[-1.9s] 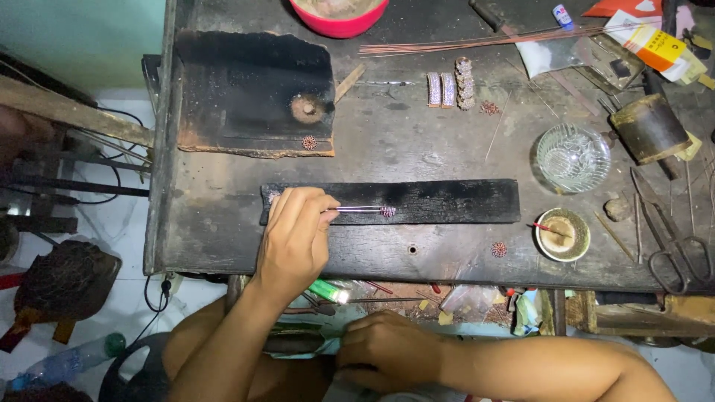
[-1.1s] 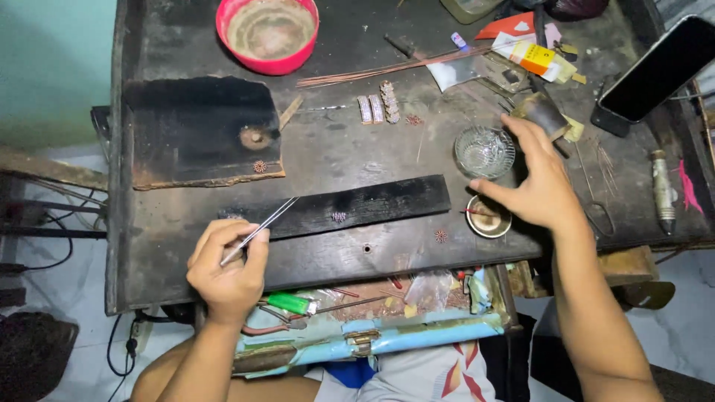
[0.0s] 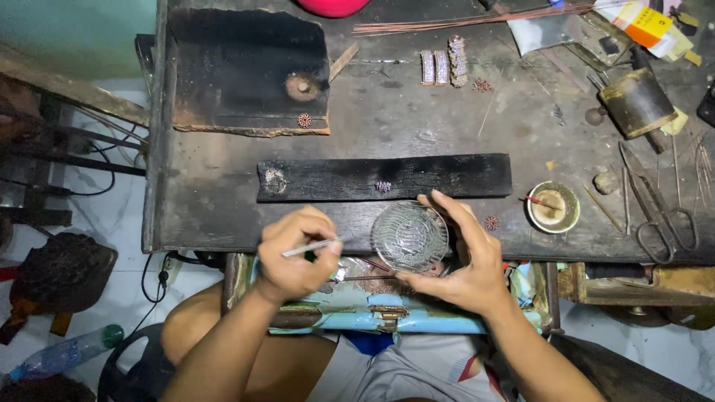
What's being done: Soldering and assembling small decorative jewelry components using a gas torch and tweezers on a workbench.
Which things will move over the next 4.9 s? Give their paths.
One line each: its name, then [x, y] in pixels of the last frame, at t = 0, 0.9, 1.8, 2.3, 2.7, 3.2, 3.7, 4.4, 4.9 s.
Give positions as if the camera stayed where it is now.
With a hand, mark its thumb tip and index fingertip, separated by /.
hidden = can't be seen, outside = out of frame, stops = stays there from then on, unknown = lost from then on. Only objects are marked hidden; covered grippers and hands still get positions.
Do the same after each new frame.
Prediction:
metal tweezers: [317, 245] [359, 252] [361, 251] [362, 251] [360, 252] [360, 254] [336, 243] [306, 211] [325, 206]
clear ribbed glass bowl: [410, 237] [409, 237] [409, 238] [409, 237] [407, 237] [407, 238] [410, 233] [580, 138] [578, 130]
left hand: [343, 236]/[334, 240] [371, 244]/[368, 249] [373, 245]/[370, 247] [372, 245]/[371, 246] [372, 247]/[369, 248] [372, 247]/[369, 248] [355, 236]/[351, 238] [311, 212]/[309, 204] [325, 211]/[325, 203]
right hand: [394, 274]/[429, 195] [394, 266]/[429, 201] [395, 266]/[429, 203] [395, 265]/[428, 203] [395, 264]/[427, 201] [396, 263]/[427, 204] [398, 265]/[429, 201] [552, 165]/[639, 98] [559, 158]/[599, 134]

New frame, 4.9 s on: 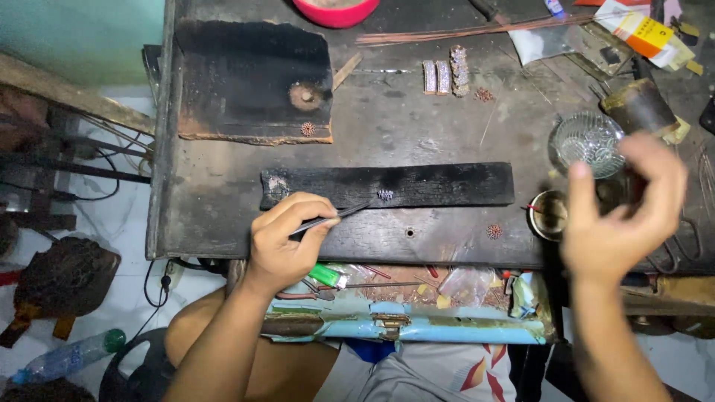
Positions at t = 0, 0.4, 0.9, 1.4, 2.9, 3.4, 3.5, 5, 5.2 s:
metal tweezers: [330, 219] [332, 217] [335, 220] [334, 222] [337, 222] [341, 238] [345, 245] [347, 233] [347, 233]
gas torch with bent nozzle: hidden hidden hidden hidden hidden hidden hidden [268, 290] [368, 272]
left hand: [329, 224]/[329, 216] [329, 222]/[332, 212] [335, 223]/[338, 213] [337, 222]/[341, 212] [339, 222]/[342, 214] [341, 240]/[343, 236] [344, 247]/[345, 244] [285, 365]/[295, 343] [307, 311]/[320, 288]
right hand: [564, 173]/[604, 150] [355, 310]/[342, 261] [343, 296]/[346, 239] [343, 292]/[347, 234] [344, 292]/[348, 235] [348, 296]/[355, 260] [349, 303]/[356, 279] [322, 359]/[301, 322] [380, 349]/[363, 318]

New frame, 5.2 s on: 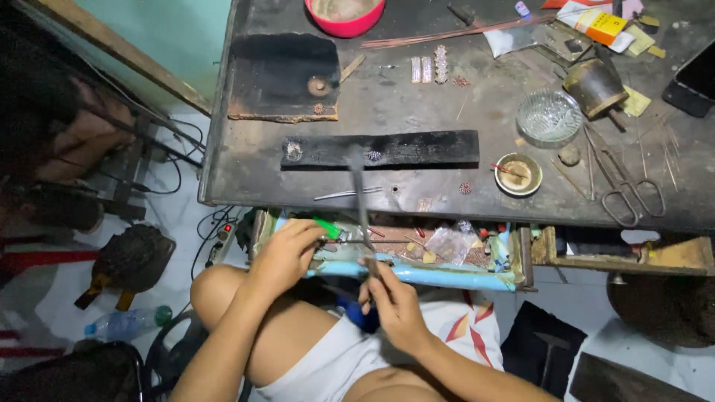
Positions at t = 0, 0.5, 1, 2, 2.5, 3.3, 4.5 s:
metal tweezers: [349, 193] [349, 193] [349, 193] [349, 193] [353, 208] [427, 172] [409, 182]
gas torch with bent nozzle: [364, 223] [411, 241] [407, 247] [332, 228] [341, 230] [353, 233] [353, 233]
green lighter: [328, 229] [357, 227] [390, 218] [323, 244] stops
left hand: [314, 253]/[326, 235] [353, 233]/[366, 226] [378, 193]/[397, 219] [333, 283]/[324, 265] [340, 282]/[333, 270] [348, 284]/[337, 274] [348, 286]/[336, 276]
right hand: [370, 286]/[358, 262] [398, 307]/[416, 271] [391, 313]/[408, 272] [346, 246]/[340, 214] [337, 236]/[334, 206] [433, 190]/[435, 183] [421, 191]/[422, 184]

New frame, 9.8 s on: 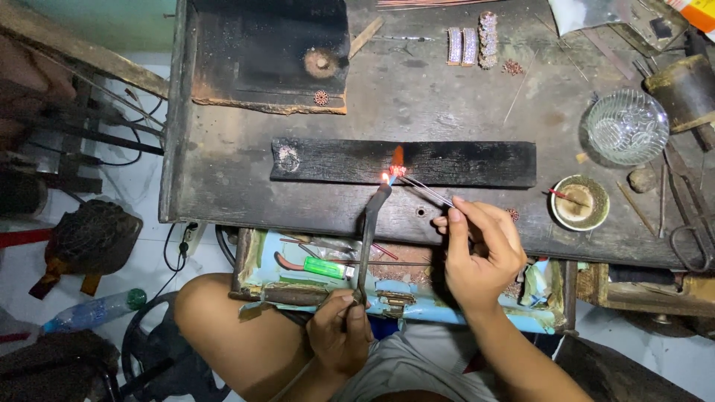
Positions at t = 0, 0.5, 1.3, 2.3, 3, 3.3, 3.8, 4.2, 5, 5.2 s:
gas torch with bent nozzle: [365, 247] [366, 246] [366, 246] [366, 247] [358, 248] [364, 244] [366, 244] [365, 243] [49, 84] [106, 75]
left hand: [356, 309]/[344, 297] [358, 307]/[345, 297] [358, 307]/[345, 296] [358, 307]/[345, 298] [349, 315]/[339, 305] [357, 308]/[342, 298] [357, 307]/[344, 296] [357, 305]/[344, 296] [65, 117]/[60, 108] [99, 87]/[102, 70]
right hand: [454, 211]/[456, 200] [453, 211]/[457, 200] [453, 211]/[456, 202] [453, 212]/[457, 201] [456, 213]/[458, 204] [454, 212]/[456, 201] [454, 211]/[456, 201] [461, 212]/[462, 204] [450, 220]/[455, 215] [449, 215]/[453, 221]

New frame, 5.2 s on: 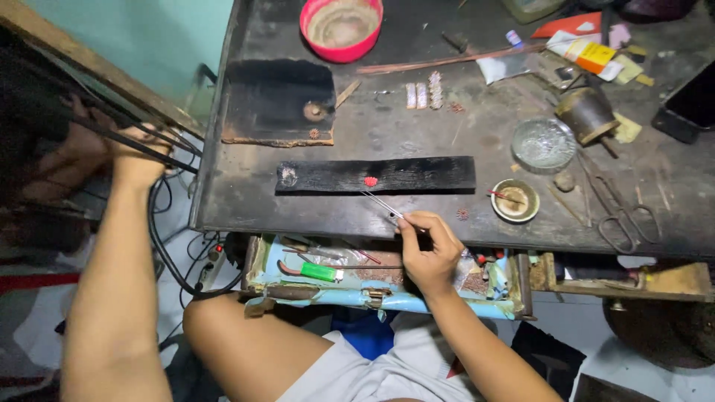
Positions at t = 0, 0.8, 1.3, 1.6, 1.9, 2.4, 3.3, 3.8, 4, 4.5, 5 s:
metal tweezers: [387, 207] [387, 210] [387, 224] [396, 231] [398, 216] [394, 203] [391, 207] [387, 225] [370, 248] [328, 190] [340, 175]
left hand: [145, 145]/[149, 133] [252, 107]/[256, 100] [240, 141]/[245, 136] [215, 159]/[222, 156] [208, 173]/[217, 171] [217, 180]/[224, 178] [212, 182]/[219, 177] [203, 239]/[204, 239] [363, 274]/[374, 261] [307, 198]/[314, 189] [316, 179]/[321, 173]
right hand: [400, 216]/[402, 219] [399, 224]/[409, 228] [398, 237]/[408, 240] [400, 236]/[412, 238] [408, 238]/[422, 248] [408, 225]/[418, 238] [404, 228]/[415, 238] [399, 237]/[408, 245] [379, 262]/[384, 267] [467, 315]/[470, 302] [577, 292]/[584, 283]

